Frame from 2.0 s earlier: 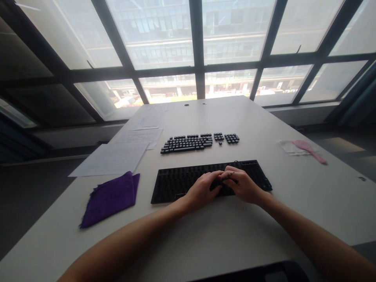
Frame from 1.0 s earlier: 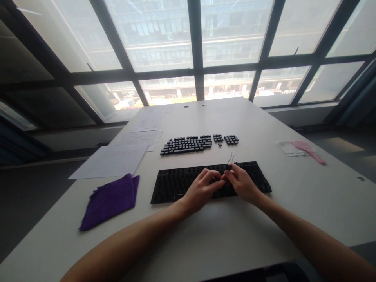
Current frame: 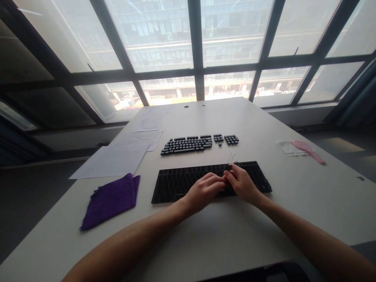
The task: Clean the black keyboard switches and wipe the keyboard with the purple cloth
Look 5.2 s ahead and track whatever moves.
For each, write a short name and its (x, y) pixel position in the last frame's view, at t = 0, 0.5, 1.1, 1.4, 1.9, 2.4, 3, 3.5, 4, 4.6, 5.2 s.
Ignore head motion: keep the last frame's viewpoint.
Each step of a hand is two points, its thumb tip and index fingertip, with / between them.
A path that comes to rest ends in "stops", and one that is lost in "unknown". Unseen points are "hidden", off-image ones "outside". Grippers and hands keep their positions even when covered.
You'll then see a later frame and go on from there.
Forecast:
keycap puller: (229, 168) (231, 166) (232, 168) (232, 166) (234, 164) (235, 163) (234, 164) (233, 165) (233, 163) (229, 172) (231, 181)
black keycap: hidden (225, 177) (220, 174) (220, 177) (209, 169) (209, 167) (207, 153) (205, 147) stops
left hand: (223, 189)/(228, 188) (223, 187)/(226, 185) (220, 180)/(219, 174) (221, 181)/(223, 176) (212, 172)/(212, 167) (212, 172)/(213, 166) (210, 154)/(209, 154) (209, 149)/(208, 148) (207, 150)/(207, 149) (219, 180)/(224, 181) (223, 190)/(227, 189)
right hand: (224, 172)/(227, 176) (226, 170)/(226, 172) (225, 171)/(225, 171) (227, 169)/(227, 171) (229, 166)/(229, 170) (230, 166)/(229, 170) (229, 166)/(229, 170) (228, 167)/(228, 172) (229, 166)/(229, 171) (228, 181)/(227, 183) (230, 185)/(228, 189)

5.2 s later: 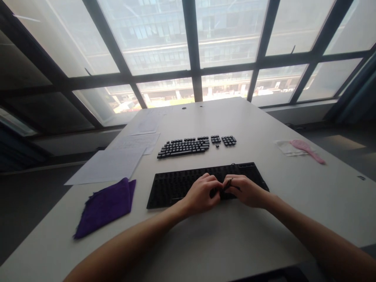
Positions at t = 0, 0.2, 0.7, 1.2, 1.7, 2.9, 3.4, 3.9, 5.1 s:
keycap puller: (227, 184) (228, 179) (234, 175) (233, 178) (234, 170) (236, 168) (236, 167) (238, 165) (232, 176)
black keycap: hidden hidden hidden (225, 184) (225, 182) (217, 177) (208, 151) stops
left hand: (220, 194)/(224, 192) (227, 199)/(224, 194) (227, 194)/(227, 189) (225, 192)/(227, 182) (222, 190)/(227, 182) (220, 184)/(220, 175) (207, 154)/(211, 149) (208, 151)/(209, 151) (224, 184)/(230, 185)
right hand: (226, 189)/(224, 193) (226, 187)/(224, 189) (230, 179)/(229, 183) (228, 182)/(226, 185) (228, 174)/(229, 177) (231, 171)/(231, 175) (232, 169)/(232, 174) (234, 168)/(233, 172) (232, 185)/(235, 190)

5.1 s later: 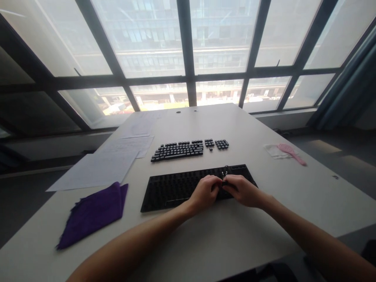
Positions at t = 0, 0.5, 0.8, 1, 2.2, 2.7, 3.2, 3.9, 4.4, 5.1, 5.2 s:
keycap puller: (225, 177) (232, 177) (235, 173) (236, 171) (242, 167) (233, 177) (234, 176) (238, 171) (238, 170) (242, 168) (243, 167)
black keycap: hidden hidden (228, 183) (229, 184) (210, 152) stops
black keycap: hidden hidden hidden hidden hidden hidden hidden (231, 179) (232, 181) (213, 155) (213, 156)
left hand: (217, 186)/(223, 186) (228, 196)/(228, 191) (227, 192)/(227, 183) (226, 191)/(231, 186) (214, 154)/(213, 152) (226, 185)/(230, 188) (233, 196)/(229, 192) (228, 187)/(232, 179) (230, 187)/(234, 185) (215, 156)/(215, 156) (215, 156)/(214, 156)
right hand: (225, 186)/(227, 191) (230, 182)/(230, 186) (230, 178)/(231, 180) (231, 176)/(233, 179) (237, 171)/(237, 175) (232, 185)/(232, 188) (232, 182)/(234, 186) (234, 176)/(234, 179) (234, 174)/(234, 176) (237, 171)/(237, 173) (238, 171)/(237, 173)

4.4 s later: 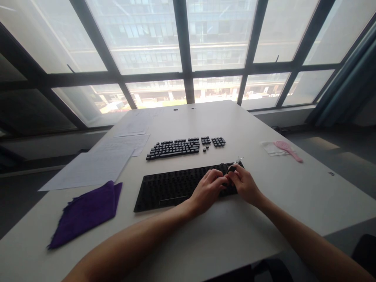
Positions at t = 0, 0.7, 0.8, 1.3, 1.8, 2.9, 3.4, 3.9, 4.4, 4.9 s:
keycap puller: (233, 168) (237, 166) (237, 165) (238, 165) (237, 166) (240, 172) (242, 169) (246, 168) (248, 167) (249, 166)
black keycap: (226, 179) (208, 153) (208, 154) (206, 148) stops
black keycap: hidden hidden hidden hidden hidden (234, 183) (234, 180) (224, 164) (211, 147) (209, 146)
left hand: (224, 185)/(229, 183) (211, 154)/(210, 154) (211, 154)/(210, 154) (210, 150)/(209, 150) (220, 171)/(224, 171) (234, 190)/(234, 184) (232, 186)/(236, 182) (226, 167)/(227, 163) (214, 148)/(213, 148) (213, 147)/(213, 143)
right hand: (228, 172)/(228, 174) (232, 170)/(231, 171) (233, 169)/(232, 171) (233, 168)/(233, 171) (233, 171)/(235, 175) (236, 175)/(237, 179) (238, 173)/(238, 176) (242, 172)/(241, 175) (243, 170)/(243, 174) (245, 169)/(244, 172)

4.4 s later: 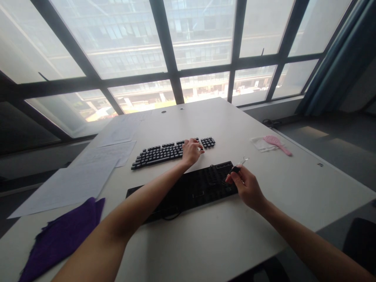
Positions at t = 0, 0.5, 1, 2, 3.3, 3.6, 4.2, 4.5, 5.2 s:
keycap puller: (236, 169) (237, 168) (237, 167) (231, 179) (238, 174) (241, 176) (244, 181) (247, 182) (249, 183)
left hand: (204, 150)/(203, 150) (203, 149)/(202, 145) (195, 151)/(196, 149) (220, 184)/(228, 187) (232, 198)/(233, 184) (232, 196)/(232, 187) stops
right hand: (231, 173)/(232, 177) (232, 172)/(232, 174) (233, 169)/(233, 174) (230, 185)/(229, 190) (236, 178)/(235, 180) (237, 180)/(239, 185) (236, 181)/(238, 185) (240, 181)/(242, 188) (242, 182)/(244, 182)

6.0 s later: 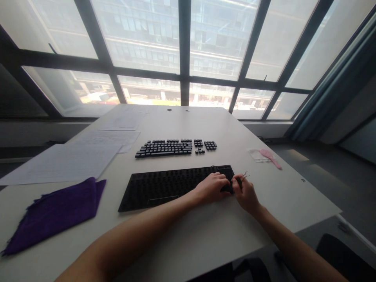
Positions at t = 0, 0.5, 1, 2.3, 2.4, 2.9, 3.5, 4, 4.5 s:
keycap puller: (239, 180) (239, 184) (253, 176) (257, 176) (258, 177) (256, 176) (255, 174) (246, 176) (245, 178)
wide black keycap: (231, 188) (230, 188) (225, 182) (212, 159) (213, 159) (212, 153) stops
left hand: (230, 196)/(229, 189) (231, 196)/(228, 191) (230, 192)/(228, 182) (214, 160)/(214, 160) (214, 159)/(214, 162) (213, 154)/(213, 154) (213, 150)/(212, 149) (229, 178)/(233, 178) (229, 178)/(232, 179)
right hand: (234, 182)/(232, 182) (234, 184)/(231, 184) (248, 174)/(245, 176) (251, 174)/(248, 176) (251, 175)/(248, 176) (250, 175)/(247, 176) (250, 173)/(246, 174) (241, 176)/(238, 178) (240, 176)/(238, 181)

